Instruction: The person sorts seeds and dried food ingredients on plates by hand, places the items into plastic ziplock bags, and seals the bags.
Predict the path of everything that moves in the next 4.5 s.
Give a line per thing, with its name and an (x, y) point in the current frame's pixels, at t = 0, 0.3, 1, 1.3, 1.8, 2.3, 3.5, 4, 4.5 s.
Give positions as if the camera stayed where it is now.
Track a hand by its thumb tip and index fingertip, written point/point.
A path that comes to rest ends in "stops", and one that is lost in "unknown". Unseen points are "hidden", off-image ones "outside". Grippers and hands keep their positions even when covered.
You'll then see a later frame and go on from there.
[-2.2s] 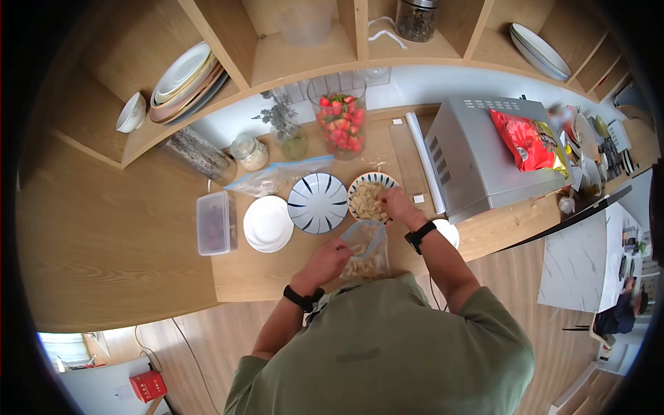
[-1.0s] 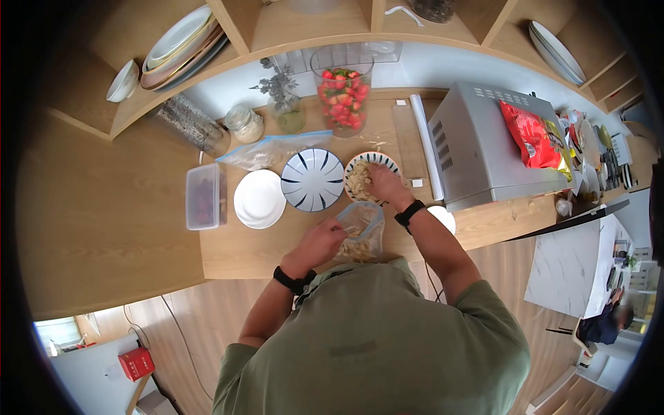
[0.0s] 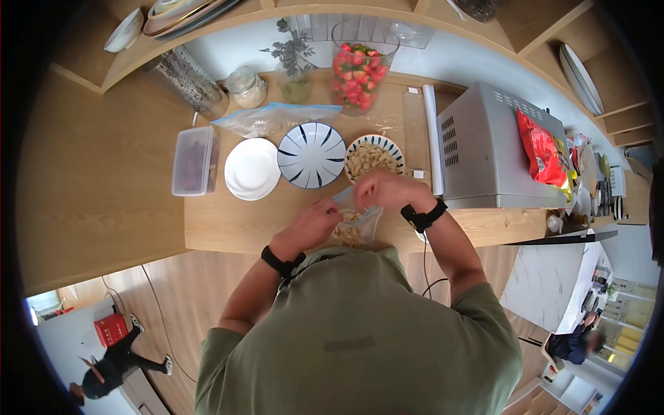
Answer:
left hand: (335, 223)/(340, 220) (334, 224)/(337, 222) (335, 224)/(338, 222) (334, 222)/(338, 220) (333, 220)/(334, 219) (336, 223)/(337, 223) (336, 214)/(338, 212) (331, 210)/(335, 206) (336, 212)/(340, 210)
right hand: (364, 200)/(360, 196) (359, 171)/(356, 155) (371, 179)/(371, 177) (365, 201)/(369, 200) (378, 176)/(380, 172) (376, 181)/(378, 175) (363, 199)/(363, 194) (366, 204)/(366, 201) (374, 171)/(378, 156)

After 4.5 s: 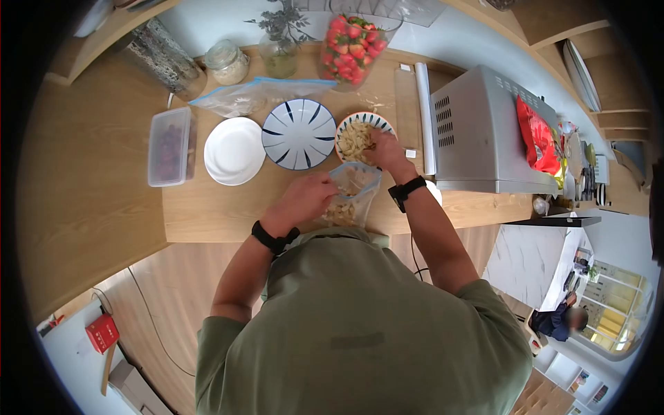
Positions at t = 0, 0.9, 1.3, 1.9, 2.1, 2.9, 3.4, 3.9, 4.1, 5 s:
pale dried slice: hidden (370, 144) (348, 182) hidden hidden hidden hidden hidden hidden hidden
right hand: (366, 150)/(371, 134) (378, 144)/(375, 141) (356, 177)/(352, 174) (356, 158)/(355, 141) (356, 157)/(357, 146) (363, 160)/(361, 156) (364, 152)/(366, 150) (354, 158)/(356, 147) (351, 158)/(354, 138) (376, 146)/(375, 144)

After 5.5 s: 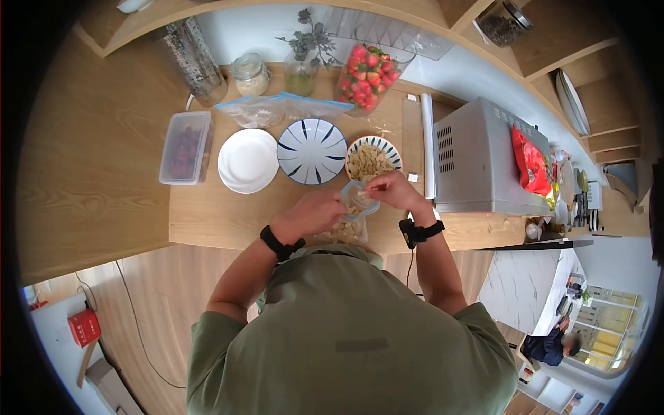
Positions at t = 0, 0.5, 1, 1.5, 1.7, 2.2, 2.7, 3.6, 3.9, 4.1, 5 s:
pale dried slice: hidden hidden hidden (382, 166) (369, 185) hidden hidden hidden hidden hidden hidden
right hand: (370, 190)/(367, 186) (361, 203)/(358, 198) (373, 182)/(377, 172) (387, 170)/(387, 170) (380, 183)/(379, 180) (369, 181)/(375, 168) (373, 174)/(375, 172) (360, 181)/(369, 171) (367, 178)/(371, 177) (376, 172)/(378, 174) (362, 195)/(360, 190)

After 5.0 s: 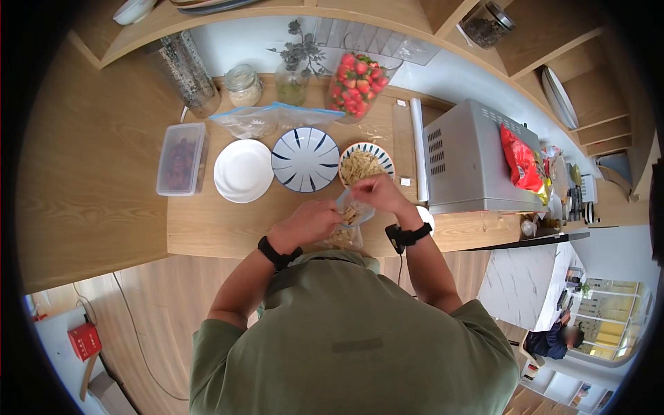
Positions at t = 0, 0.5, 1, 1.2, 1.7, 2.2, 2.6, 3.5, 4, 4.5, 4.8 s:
pale dried slice: hidden hidden (368, 175) (373, 169) (377, 165) (372, 174) hidden hidden hidden hidden hidden
right hand: (356, 200)/(354, 195) (361, 187)/(367, 173) (371, 178)/(373, 174) (374, 172)/(374, 172) (379, 168)/(379, 167) (379, 175)/(377, 174) (358, 214)/(352, 209) (357, 183)/(363, 169) (374, 171)/(373, 169) (359, 190)/(357, 184) (354, 185)/(361, 165)

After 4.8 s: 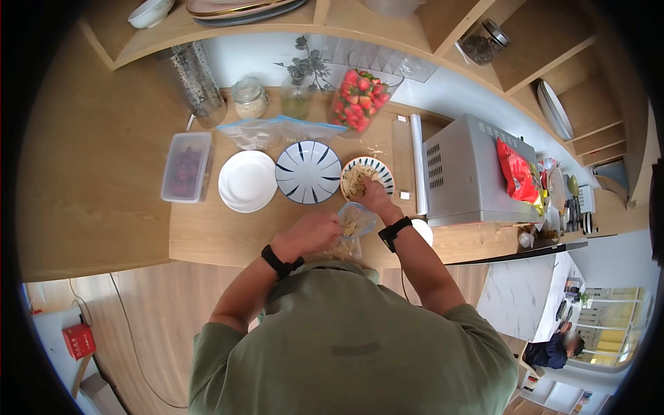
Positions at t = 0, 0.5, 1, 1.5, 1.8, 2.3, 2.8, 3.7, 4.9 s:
right hand: (355, 198)/(362, 179) (365, 191)/(367, 183) (374, 187)/(374, 184) (354, 226)/(350, 221) (354, 222)/(350, 217) (356, 200)/(359, 183) (370, 186)/(369, 183) (356, 199)/(359, 187) (373, 187)/(376, 186)

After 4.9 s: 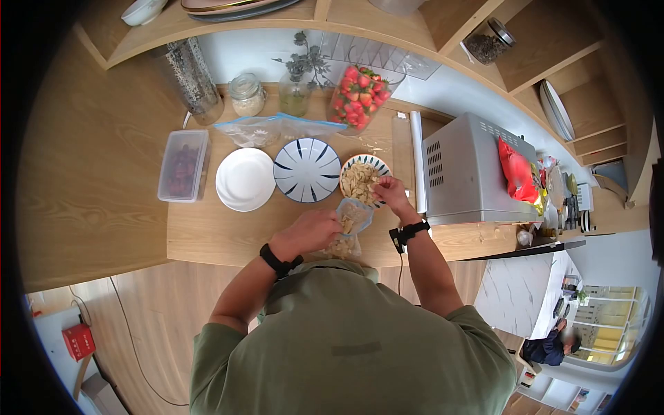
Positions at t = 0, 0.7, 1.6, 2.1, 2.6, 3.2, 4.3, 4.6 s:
pale dried slice: hidden hidden hidden hidden hidden (363, 179) (374, 183) (353, 208)
right hand: (373, 186)/(376, 185) (361, 215)/(362, 210) (366, 200)/(368, 192) (354, 190)/(361, 183) (358, 191)/(363, 189) (358, 187)/(367, 188) (374, 188)/(371, 185) (359, 210)/(353, 204)

